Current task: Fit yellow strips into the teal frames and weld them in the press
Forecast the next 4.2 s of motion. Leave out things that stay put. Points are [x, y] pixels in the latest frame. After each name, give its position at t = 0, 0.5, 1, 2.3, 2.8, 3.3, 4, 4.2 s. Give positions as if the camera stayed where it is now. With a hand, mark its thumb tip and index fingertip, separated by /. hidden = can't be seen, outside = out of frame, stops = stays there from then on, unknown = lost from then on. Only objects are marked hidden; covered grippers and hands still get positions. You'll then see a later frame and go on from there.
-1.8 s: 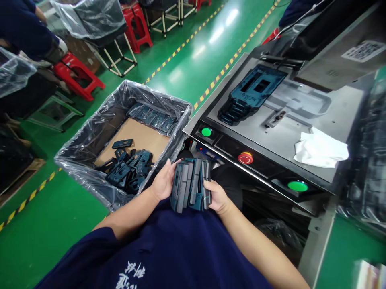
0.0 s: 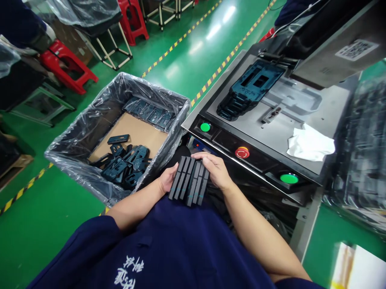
stack of teal frames: [189, 181] [190, 178] [191, 180] [193, 174] [198, 171] [202, 177] [197, 169] [196, 168]
left hand: [178, 163]/[193, 170] [178, 165]/[194, 171] [178, 166]/[195, 171] [192, 187]/[187, 152] [200, 179]/[185, 149] [192, 167]/[194, 156] [192, 157]/[195, 155] [192, 153]/[193, 157]
right hand: [203, 157]/[194, 158] [197, 155]/[193, 156] [193, 164]/[196, 147] [185, 188]/[210, 155] [200, 178]/[196, 165] [211, 168]/[199, 170] [206, 159]/[190, 162] [204, 158]/[188, 162]

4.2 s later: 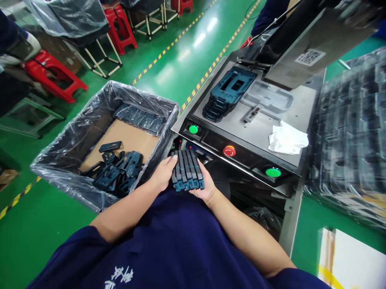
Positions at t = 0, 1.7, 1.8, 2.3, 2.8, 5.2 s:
stack of teal frames: [187, 169] [195, 199] [197, 197] [189, 186] [189, 170] [247, 63]
left hand: [181, 155]/[183, 159] [183, 186]/[202, 185] [183, 190]/[201, 180] [185, 210]/[184, 162] [190, 183]/[187, 136] unknown
right hand: [194, 159]/[179, 164] [228, 225]/[193, 164] [224, 220]/[195, 162] [193, 190]/[182, 166] [209, 158]/[203, 132] outside/[371, 250]

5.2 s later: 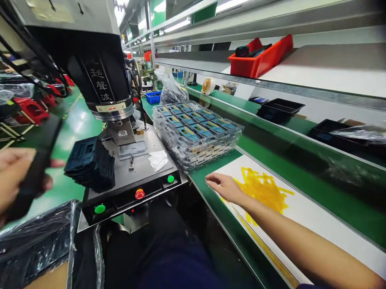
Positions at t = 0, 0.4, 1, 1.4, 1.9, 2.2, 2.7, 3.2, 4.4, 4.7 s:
teal plastic frame: hidden [125, 241] [137, 240] [133, 237] [119, 239] [114, 245] [118, 242] [116, 242] [113, 239] [110, 241]
yellow strip: hidden hidden hidden [221, 166] [134, 203] [118, 222] [114, 229] [113, 233] [106, 245] [105, 247]
right hand: [207, 180]/[204, 179] [246, 186]/[240, 180] unknown

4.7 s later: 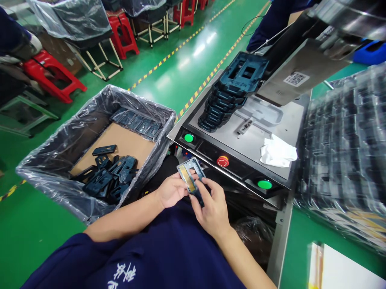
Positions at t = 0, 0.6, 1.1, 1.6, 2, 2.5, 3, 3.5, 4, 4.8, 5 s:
teal plastic frame: [194, 180] [256, 142] [269, 109] [264, 108] [259, 107] [268, 107] stops
yellow strip: [188, 179] [250, 144] [266, 112] [260, 110] [256, 108] [260, 111] [260, 110] [260, 110] [260, 110] hidden hidden
left hand: [189, 186]/[194, 172] [172, 163]/[171, 153] [155, 165]/[149, 154] [155, 165]/[150, 155] [155, 165]/[150, 156] [158, 166]/[153, 154] [177, 175]/[174, 158] [197, 163]/[197, 144] [184, 154]/[180, 142] [162, 154]/[156, 149] [162, 154]/[156, 148]
right hand: [194, 194]/[195, 180] [254, 162]/[272, 136] [272, 125]/[274, 110] [263, 119]/[267, 111] [257, 111]/[261, 106] [252, 115]/[255, 115] [239, 153]/[244, 145] [240, 186]/[262, 183] [225, 187]/[225, 181] [205, 191]/[200, 187] [210, 183]/[204, 181]

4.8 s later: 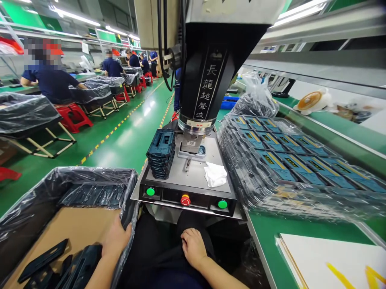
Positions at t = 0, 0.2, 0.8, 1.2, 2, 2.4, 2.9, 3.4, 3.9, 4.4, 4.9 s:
teal plastic frame: [195, 150] [195, 150] [192, 149] [191, 148] [188, 161] [173, 239] [165, 246] [164, 250] [165, 251] [163, 254] [165, 256]
yellow strip: hidden hidden [189, 151] [187, 150] [183, 165] [168, 230] [160, 235] [161, 238] [158, 242] [150, 242] [158, 245]
left hand: [128, 221]/[121, 217] [128, 222]/[121, 217] [128, 222]/[121, 216] [128, 223]/[122, 215] [124, 223]/[119, 213] [156, 218]/[160, 219] [154, 228]/[153, 233] [159, 237]/[152, 233] [148, 230]/[153, 231] [162, 241]/[150, 235] [151, 235]/[154, 236]
right hand: [187, 241]/[181, 239] [184, 229]/[179, 229] [197, 155]/[199, 154] [192, 152]/[193, 153] [189, 169]/[191, 168] [169, 221]/[177, 229] [165, 236]/[167, 233] [166, 238]/[164, 235] [166, 238]/[162, 234] [163, 244]/[159, 238] [165, 243]/[161, 239]

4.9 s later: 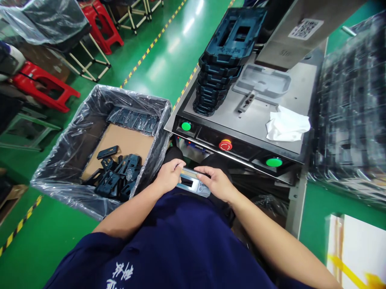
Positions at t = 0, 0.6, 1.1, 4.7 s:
left hand: [184, 165]/[186, 166] [186, 173]/[185, 167] [184, 161]/[184, 163] [154, 160]/[150, 162]

